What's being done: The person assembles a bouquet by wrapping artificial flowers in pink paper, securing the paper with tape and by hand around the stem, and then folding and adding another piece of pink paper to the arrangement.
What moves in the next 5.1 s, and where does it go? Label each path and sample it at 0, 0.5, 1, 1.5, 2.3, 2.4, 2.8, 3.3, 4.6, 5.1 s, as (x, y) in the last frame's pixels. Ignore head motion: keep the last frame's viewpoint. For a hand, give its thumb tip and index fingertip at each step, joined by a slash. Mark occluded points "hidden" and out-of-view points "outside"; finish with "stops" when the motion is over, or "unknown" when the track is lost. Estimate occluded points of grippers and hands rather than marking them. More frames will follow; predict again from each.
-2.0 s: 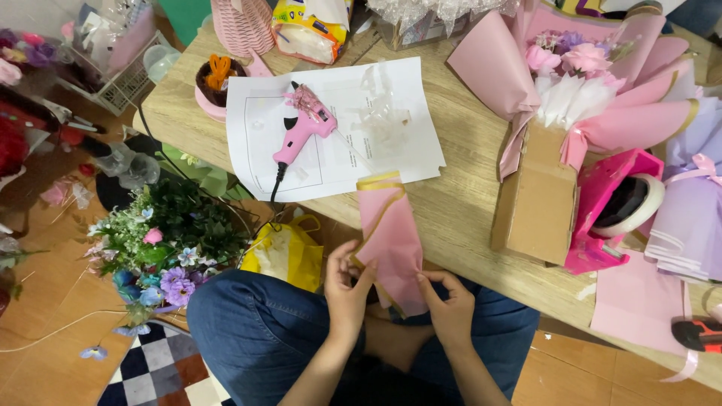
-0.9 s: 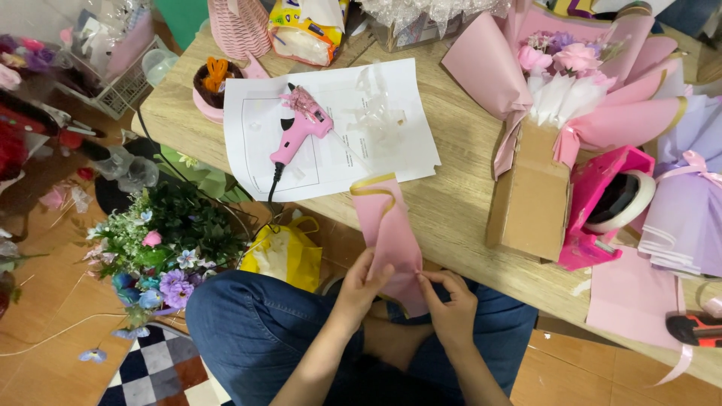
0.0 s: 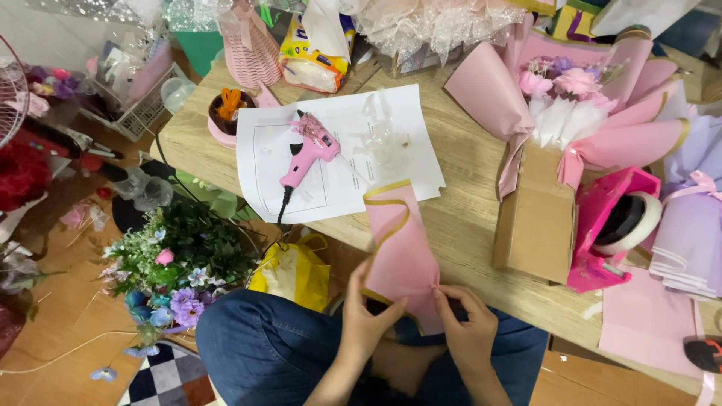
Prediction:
folded pink paper with gold trim: (403, 253) (395, 254) (387, 263) (414, 247) outside outside outside (673, 328) (438, 260) (440, 261)
pink-wrapped flower bouquet on cardboard base: (562, 122) (562, 122) (562, 122) (562, 122) (573, 126) (575, 126) (567, 133) (527, 233) (514, 245) (508, 241)
left hand: (405, 302)/(374, 258) (418, 298)/(398, 315) (420, 293)/(424, 298) (423, 292)/(405, 312) (548, 210)/(502, 194) (556, 212)/(492, 172) (538, 218)/(495, 183) (481, 345)/(445, 287) (433, 307)/(428, 305) (443, 308)/(424, 301)
right hand: (436, 294)/(435, 293) (435, 288)/(433, 288) (430, 291)/(428, 288) (439, 296)/(440, 294) (687, 353)/(697, 356) (695, 360)/(702, 360) (690, 356)/(698, 357) (635, 391)/(642, 397) (479, 298)/(482, 300) (475, 298)/(475, 298)

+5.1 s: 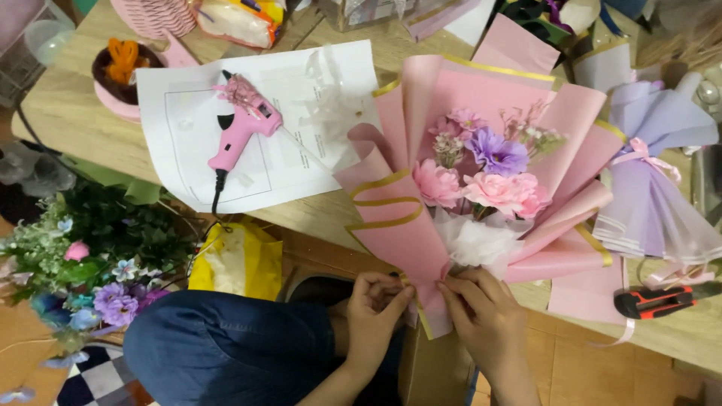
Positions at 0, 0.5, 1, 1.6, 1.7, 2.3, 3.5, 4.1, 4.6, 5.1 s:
folded pink paper with gold trim: (405, 244) (417, 238) (422, 233) (421, 231) (417, 233) (416, 230) (404, 226) (401, 219) (404, 212) (398, 220)
pink-wrapped flower bouquet on cardboard base: (477, 223) (479, 220) (489, 222) (485, 215) (486, 216) (493, 219) (494, 214) (491, 209) (491, 212) (489, 224)
left hand: (408, 291)/(389, 285) (419, 288)/(392, 267) (412, 271)/(407, 264) (408, 265)/(411, 266) (408, 265)/(413, 267) (409, 267)/(407, 270) (417, 270)/(414, 266) (458, 309)/(420, 265) (461, 309)/(421, 254) (439, 306)/(411, 264)
right hand: (443, 283)/(443, 282) (446, 280)/(448, 283) (451, 278)/(447, 281) (454, 272)/(458, 283) (454, 272)/(452, 273) (451, 275)/(456, 277) (444, 268)/(450, 276) (443, 268)/(447, 276) (440, 266)/(446, 270) (434, 278)/(443, 279)

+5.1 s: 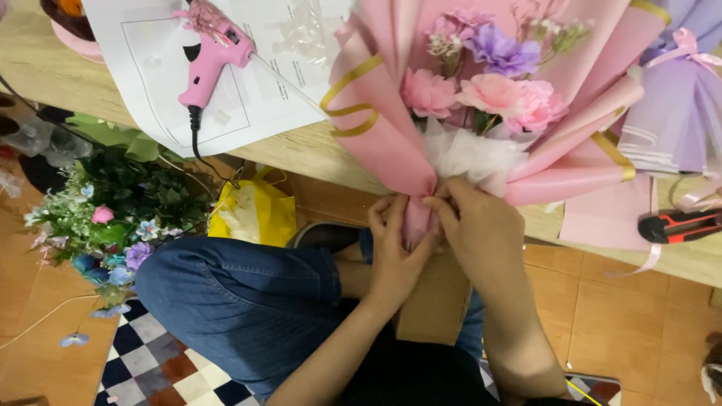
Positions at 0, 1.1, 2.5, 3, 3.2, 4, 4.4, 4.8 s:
folded pink paper with gold trim: (386, 144) (366, 214) (371, 228) (375, 233) (375, 231) (389, 241) (393, 232) (383, 227)
pink-wrapped flower bouquet on cardboard base: (481, 130) (460, 210) (463, 215) (462, 213) (464, 211) (469, 216) (472, 216) (466, 221)
left hand: (434, 233)/(405, 193) (396, 270)/(394, 240) (411, 274)/(401, 242) (385, 244)/(372, 219) (394, 251)/(377, 218) (393, 272)/(390, 254) (375, 264)/(375, 260) (379, 254)/(377, 261)
right hand: (427, 203)/(437, 204) (410, 262)/(423, 265) (410, 263)/(425, 269) (410, 267)/(416, 272) (411, 271)/(414, 276) (416, 297)/(419, 298) (410, 293)/(412, 295) (408, 278)/(413, 275)

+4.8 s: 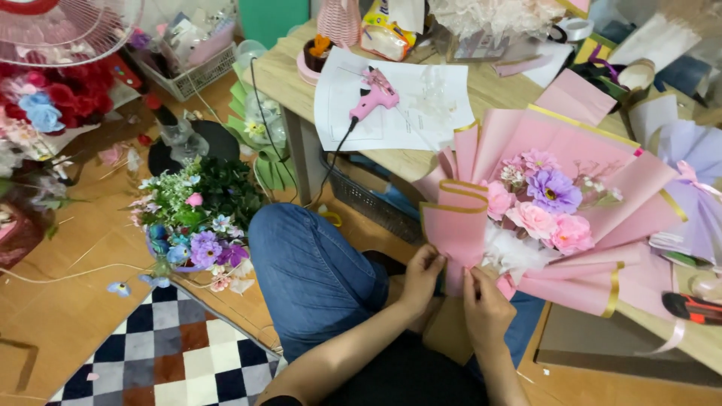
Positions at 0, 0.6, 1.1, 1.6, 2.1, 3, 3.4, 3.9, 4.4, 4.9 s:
folded pink paper with gold trim: (457, 229) (456, 226) (448, 225) (448, 233) (456, 236) (449, 231) stops
left hand: (444, 256)/(442, 259) (453, 252)/(448, 247) (456, 260)/(461, 256) (434, 247)/(430, 240) (455, 200)/(452, 197) (433, 256)/(431, 246) (449, 262)/(447, 253) stops

